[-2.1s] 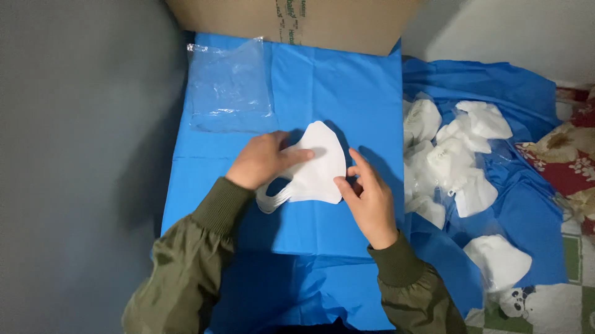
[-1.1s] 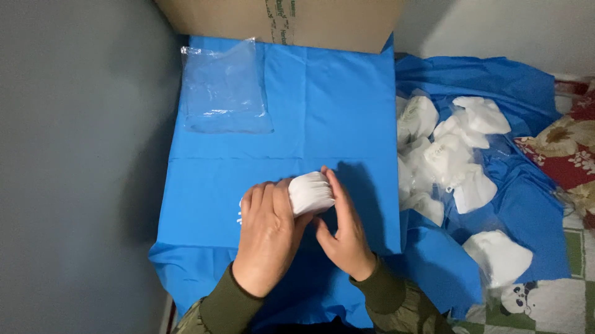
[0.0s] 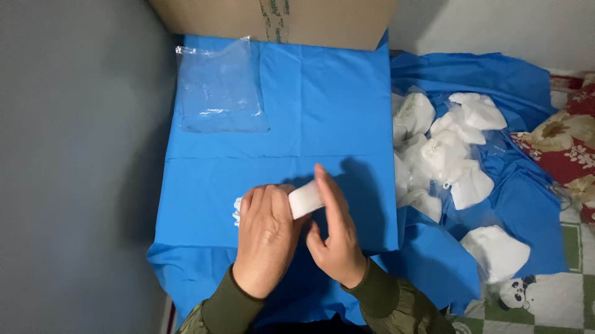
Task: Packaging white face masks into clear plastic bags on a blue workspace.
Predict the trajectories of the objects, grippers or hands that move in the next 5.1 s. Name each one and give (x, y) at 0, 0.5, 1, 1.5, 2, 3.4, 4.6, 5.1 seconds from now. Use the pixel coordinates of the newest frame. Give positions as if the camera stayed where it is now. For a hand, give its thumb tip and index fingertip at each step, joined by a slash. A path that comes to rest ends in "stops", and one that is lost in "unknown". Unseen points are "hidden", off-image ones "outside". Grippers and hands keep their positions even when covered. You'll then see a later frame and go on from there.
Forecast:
stack of white face masks: (302, 200) (306, 204) (306, 204) (311, 217) (313, 216) (297, 206) (282, 196) (285, 189)
clear plastic bag: (221, 87) (221, 87) (221, 87) (221, 87) (221, 87) (221, 87) (266, 126) (280, 126)
left hand: (302, 216)/(293, 193) (308, 209)/(296, 196) (314, 212)/(298, 195) (311, 218)/(305, 205) (316, 220)/(305, 205) (206, 108)/(211, 79) (266, 154)/(263, 156) (273, 178)/(231, 143)
right hand: (315, 216)/(319, 178) (317, 219)/(329, 177) (311, 217)/(326, 172) (317, 218)/(322, 179) (323, 226)/(319, 181) (316, 210)/(321, 166) (300, 196)/(286, 180) (305, 189)/(296, 175)

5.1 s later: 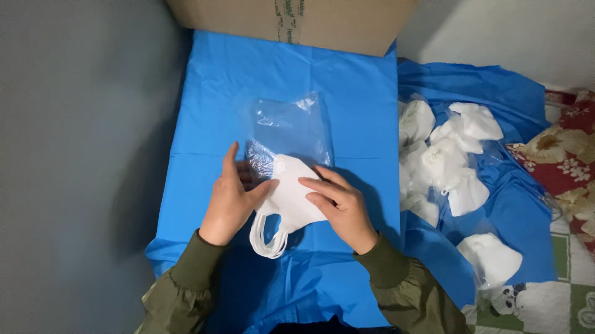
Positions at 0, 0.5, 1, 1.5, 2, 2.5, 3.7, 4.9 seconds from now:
stack of white face masks: (288, 195) (272, 198) (268, 186) (259, 142) (240, 136) (225, 138) (251, 147) (251, 147)
clear plastic bag: (288, 133) (274, 135) (273, 131) (255, 129) (244, 131) (243, 137) (249, 140) (270, 159)
left hand: (276, 183)/(234, 146) (271, 179)/(260, 167) (252, 181)/(239, 161) (257, 189)/(253, 150) (252, 186)/(244, 142) (229, 193)/(218, 157) (254, 189)/(226, 160) (259, 197)/(260, 189)
right hand: (308, 196)/(300, 182) (311, 215)/(288, 176) (307, 177)/(279, 161) (282, 148)/(248, 134) (266, 153)/(252, 140) (289, 171)/(264, 152) (276, 206)/(265, 183) (318, 220)/(294, 201)

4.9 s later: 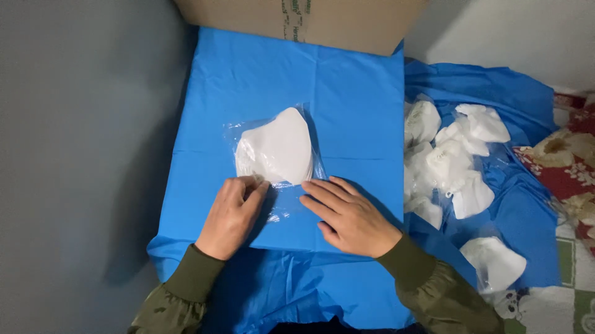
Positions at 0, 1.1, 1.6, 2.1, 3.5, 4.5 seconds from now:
stack of white face masks: (275, 148) (289, 162) (392, 217) (510, 263) hidden (539, 265)
clear plastic bag: (275, 156) (278, 167) (374, 221) (508, 264) hidden (539, 268)
clear plastic bag: hidden hidden hidden hidden (504, 197) (338, 171)
stack of white face masks: hidden hidden hidden hidden (513, 201) (338, 183)
left hand: (263, 194)/(265, 185) (276, 192)/(265, 181) (324, 250)/(324, 201) (283, 210)/(285, 191) (290, 211)/(295, 196) (314, 172)/(318, 163)
right hand: (322, 218)/(298, 198) (308, 174)/(316, 170) (416, 250)/(423, 207) (512, 295)/(500, 285) (520, 214)/(529, 198) (330, 203)/(339, 174)

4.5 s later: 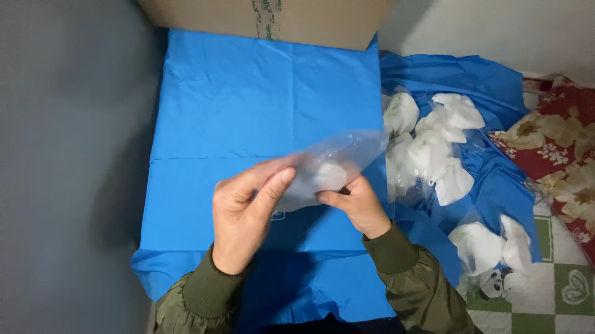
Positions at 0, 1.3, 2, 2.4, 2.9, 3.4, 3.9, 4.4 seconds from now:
clear plastic bag: (321, 169) (207, 89) stops
stack of white face masks: (321, 181) (350, 138) (350, 111) stops
white face mask: hidden hidden hidden (355, 101) (302, 161) (293, 166) stops
left hand: (293, 172)/(297, 163) (239, 161)/(224, 142) (222, 157)/(220, 147) (220, 157)/(220, 147) (264, 180)/(253, 152) (243, 175)/(245, 169) (247, 175)/(241, 171) (250, 170)/(244, 170)
right hand: (315, 201)/(322, 171) (371, 138)/(385, 114) (373, 106)/(378, 90) (380, 105)/(389, 104) (329, 177)/(331, 163) (315, 177)/(309, 167) (328, 171)/(323, 162) (368, 113)/(386, 86)

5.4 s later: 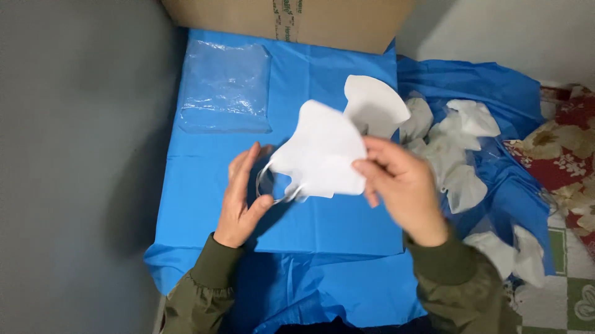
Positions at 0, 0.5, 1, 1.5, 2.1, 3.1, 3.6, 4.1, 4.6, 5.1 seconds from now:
white face mask: (323, 152) (309, 164) (306, 166) (308, 166) (308, 166) hidden hidden hidden hidden hidden
white face mask: hidden hidden hidden hidden (372, 102) (310, 158) (306, 164) stops
left hand: (274, 194)/(256, 144) (263, 176)/(266, 161) (259, 177)/(265, 161) (259, 170)/(255, 154) (260, 169)/(260, 159) (278, 192)/(254, 146) (261, 175)/(265, 160) (266, 176)/(265, 163) (262, 169)/(262, 158) (262, 170)/(262, 158)
right hand: (362, 163)/(359, 140) (335, 176)/(336, 150) (327, 177)/(322, 161) (397, 117)/(402, 102) (386, 115)/(400, 88) (341, 169)/(343, 142) (332, 172)/(330, 149) (332, 171)/(328, 158) (385, 116)/(408, 80) (385, 116)/(394, 85)

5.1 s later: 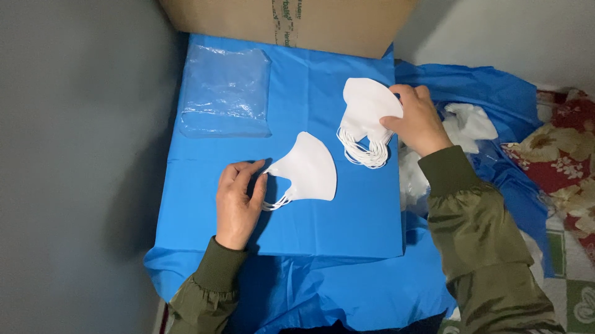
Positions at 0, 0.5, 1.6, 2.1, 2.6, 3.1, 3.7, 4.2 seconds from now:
white face mask: hidden (369, 105) (309, 162) (306, 168) stops
white face mask: hidden hidden hidden hidden hidden hidden (370, 108) (355, 117)
left hand: (262, 173)/(263, 162) (262, 173)/(263, 161) (271, 187)/(257, 154) (261, 182)/(265, 163) (264, 178)/(260, 161) (264, 173)/(256, 158) (262, 173)/(256, 158) (276, 185)/(264, 154)
right hand: (384, 120)/(393, 90) (385, 122)/(395, 95) (342, 174)/(341, 150) (335, 175)/(323, 162) (344, 165)/(337, 152) (383, 119)/(400, 87) (385, 119)/(393, 93) (379, 124)/(379, 118)

